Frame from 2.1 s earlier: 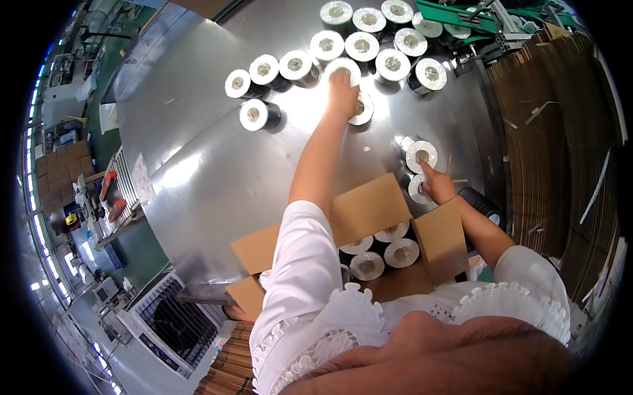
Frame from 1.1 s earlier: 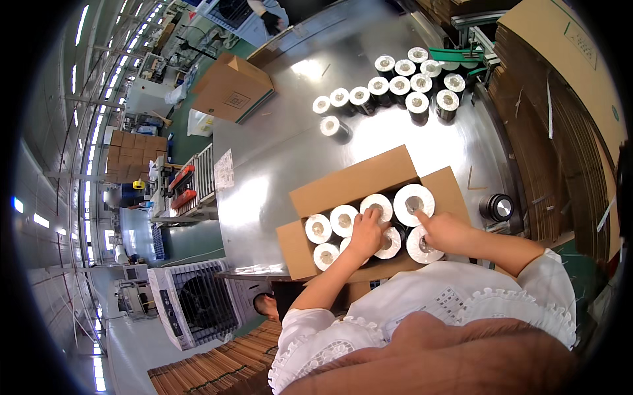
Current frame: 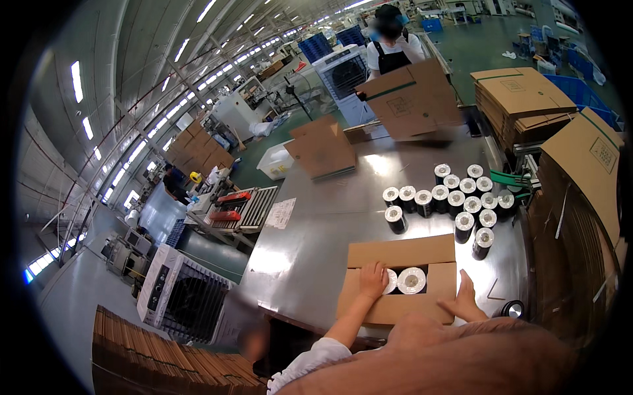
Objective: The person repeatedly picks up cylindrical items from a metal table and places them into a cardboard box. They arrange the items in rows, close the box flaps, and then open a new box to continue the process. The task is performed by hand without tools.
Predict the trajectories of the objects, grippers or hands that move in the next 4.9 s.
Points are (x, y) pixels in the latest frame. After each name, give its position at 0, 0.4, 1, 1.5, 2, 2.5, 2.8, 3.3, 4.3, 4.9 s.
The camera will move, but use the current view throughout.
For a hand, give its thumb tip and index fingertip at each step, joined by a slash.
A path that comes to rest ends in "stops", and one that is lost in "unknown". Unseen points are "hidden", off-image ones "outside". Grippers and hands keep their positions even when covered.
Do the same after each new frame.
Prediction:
brown cardboard box: (401, 281) (396, 293) (297, 261) (268, 242) stops
brown cardboard box: hidden hidden hidden hidden (596, 205) (598, 215) (596, 218) (596, 223) (426, 203) (403, 303)
flat printed cardboard sheet: (589, 168) (589, 168) (589, 168) (589, 168) (604, 195) (607, 208) (605, 207) (606, 209) (588, 174) (588, 174)
left hand: (386, 271)/(383, 263) (412, 272)/(404, 262) (320, 264)/(310, 247) (370, 296)/(368, 278) (410, 292)/(408, 277) (502, 208)/(498, 182) (516, 201)/(513, 180) (507, 196)/(506, 185) (343, 261)/(335, 249) (296, 288)/(294, 284)
right hand: (441, 300)/(461, 276) (440, 300)/(447, 292) (419, 296)/(417, 296) (536, 166)/(537, 147) (520, 199)/(528, 177) (576, 243)/(591, 220) unknown

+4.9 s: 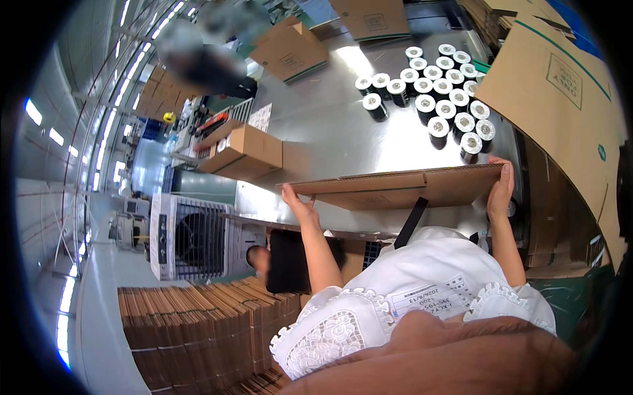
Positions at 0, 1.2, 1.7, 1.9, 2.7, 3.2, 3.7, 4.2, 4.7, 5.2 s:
brown cardboard box: (396, 188) (405, 189) (411, 184) (424, 171) (429, 182) (441, 182) (438, 182) (386, 178) (448, 158) (416, 196)
left hand: (284, 187)/(283, 185) (306, 179)/(295, 170) (316, 162)/(306, 169) (353, 183)/(338, 193) (385, 214)/(375, 216) (398, 239)/(410, 229) (401, 132)/(399, 120) (319, 175)/(320, 164) (367, 193)/(365, 194) (347, 189)/(344, 193)
right hand: (501, 164)/(493, 156) (467, 197)/(464, 174) (483, 203)/(478, 208) (480, 201)/(482, 205) (457, 206)/(460, 207) (480, 170)/(476, 165) (473, 184)/(492, 147) (449, 179)/(449, 181) (391, 199)/(389, 173) (470, 166)/(480, 137)

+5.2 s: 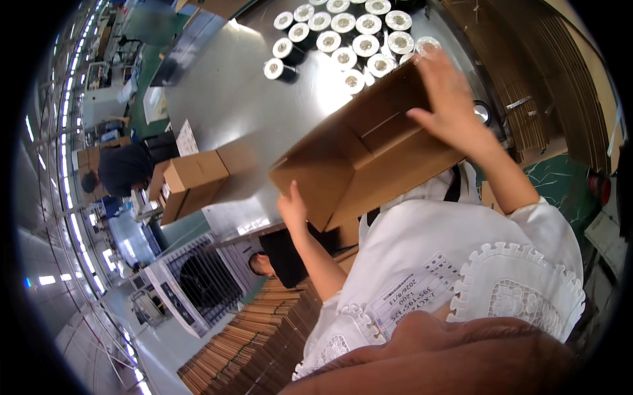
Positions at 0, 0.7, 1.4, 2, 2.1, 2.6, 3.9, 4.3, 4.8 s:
brown cardboard box: (368, 148) (381, 144) (375, 167) (377, 179) (371, 187) (381, 202) (371, 182) (376, 181) (376, 181)
pair of blue wrapped rolls: hidden hidden hidden (343, 64) (343, 64) (343, 64) (340, 76) (343, 81) (281, 126)
pair of blue wrapped rolls: hidden hidden hidden (417, 56) (417, 56) (417, 56) (417, 56) (425, 61) (422, 18)
left hand: (293, 182)/(293, 183) (316, 169)/(308, 164) (346, 94)/(331, 107) (375, 109)/(371, 106) (410, 143)/(414, 136) (421, 168)/(419, 166) (344, 90)/(342, 78) (352, 93)/(347, 83) (259, 129)/(268, 123)
right hand: (416, 103)/(415, 63) (438, 102)/(448, 93) (440, 129)/(437, 114) (439, 137)/(437, 121) (438, 138)/(436, 121) (436, 138)/(433, 119) (425, 109)/(433, 101) (421, 72)/(434, 55) (441, 61)/(442, 27)

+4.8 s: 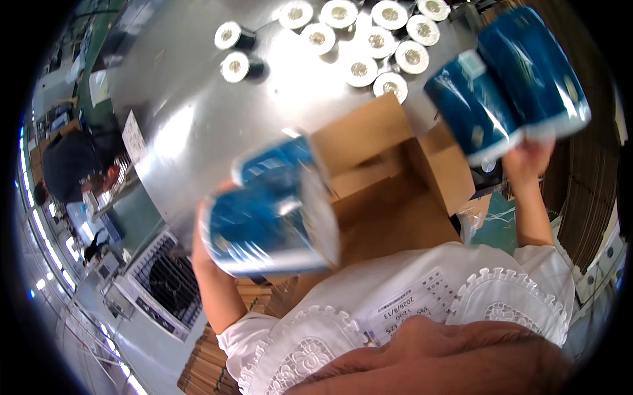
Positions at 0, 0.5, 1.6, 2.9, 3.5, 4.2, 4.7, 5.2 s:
pair of blue wrapped rolls: (272, 207) (305, 206) hidden (301, 194) hidden hidden hidden hidden
pair of blue wrapped rolls: (506, 87) (339, 194) (332, 192) (332, 192) (332, 192) (332, 192) hidden hidden
pair of blue wrapped rolls: hidden hidden (369, 86) (363, 174) stops
pair of blue wrapped rolls: hidden (414, 49) (419, 48) (385, 172) (389, 165) stops
pair of blue wrapped rolls: hidden hidden hidden hidden (325, 36) (235, 167) (294, 216) (291, 215)
pair of blue wrapped rolls: hidden hidden hidden (376, 51) (384, 45) (419, 41) (346, 213) (321, 199)
left hand: (237, 201)/(246, 185) (311, 206)/(308, 201) (383, 89)/(365, 82) (358, 196)/(364, 181) (321, 48)/(333, 41) (210, 179)/(214, 160) (302, 223)/(299, 213) (292, 200)/(292, 183)
right hand: (493, 137)/(516, 101) (348, 203)/(341, 184) (411, 58)/(426, 38) (393, 200)/(385, 178) (378, 57)/(399, 35) (426, 55)/(437, 29) (363, 226)/(346, 200) (360, 149)/(352, 141)

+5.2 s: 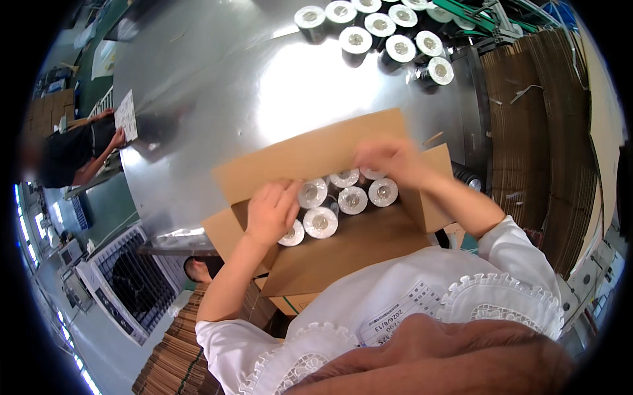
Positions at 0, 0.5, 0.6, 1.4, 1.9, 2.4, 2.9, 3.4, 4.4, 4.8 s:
pair of blue wrapped rolls: hidden (384, 42) (384, 42) (378, 52) (328, 215) (340, 183) (351, 194) stops
pair of blue wrapped rolls: (434, 58) (432, 58) (432, 60) (420, 100) (439, 92) (389, 223) (389, 186) stops
pair of blue wrapped rolls: hidden hidden hidden hidden hidden (363, 50) (363, 50) (368, 58) (286, 230) (263, 233)
pair of blue wrapped rolls: hidden hidden hidden hidden hidden hidden (426, 32) (408, 36) (467, 75) (311, 232)
left hand: (292, 199)/(296, 182) (288, 166)/(286, 144) (290, 157)/(289, 138) (392, 59)/(379, 49) (308, 170)/(313, 165) (364, 204)/(365, 188) (343, 101)/(340, 88) (363, 75)/(364, 56) (250, 222)/(258, 209) (267, 242)/(272, 230)
right hand: (370, 155)/(362, 148) (440, 72)/(429, 50) (437, 73)/(429, 52) (422, 110)/(423, 93) (440, 103)/(447, 83) (417, 237)/(399, 212) (414, 127)/(411, 118) (401, 48)/(413, 53) (462, 111)/(476, 78) (328, 244)/(314, 214)

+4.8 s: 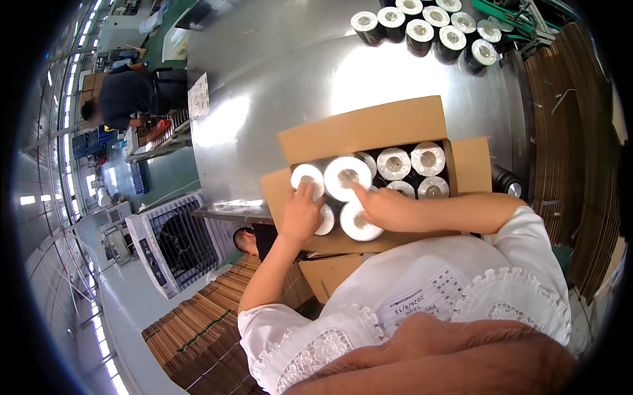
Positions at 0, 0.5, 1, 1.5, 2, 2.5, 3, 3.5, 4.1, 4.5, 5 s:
brown cardboard box: (374, 180) (374, 180) (374, 180) (374, 180) (374, 180) (374, 180) (374, 180) (374, 180) (369, 169) (367, 169) (360, 181)
pair of blue wrapped rolls: (486, 43) (486, 43) (478, 64) (476, 107) (475, 107) (508, 99) (444, 197) (429, 175) (391, 179) hidden hidden
pair of blue wrapped rolls: (435, 37) (435, 37) (435, 37) (425, 34) (418, 57) (415, 172) (402, 202) (403, 219) (394, 250) (394, 250) hidden
left hand: (316, 210)/(322, 200) (348, 186)/(351, 160) (346, 180)/(352, 160) (427, 54)/(418, 37) (416, 71)/(411, 58) (348, 158)/(353, 146) (385, 175)/(386, 167) (383, 185)/(390, 168) (303, 205)/(286, 192) (329, 158)/(316, 147) (395, 167)/(376, 153)
right hand: (369, 215)/(360, 187) (440, 84)/(438, 71) (477, 77)/(477, 55) (470, 123)/(476, 104) (469, 121)/(474, 102) (498, 110)/(509, 93) (444, 205)/(439, 177) (427, 189)/(424, 159) (414, 163)/(427, 162) (424, 169)/(437, 137) (417, 166)/(423, 148)

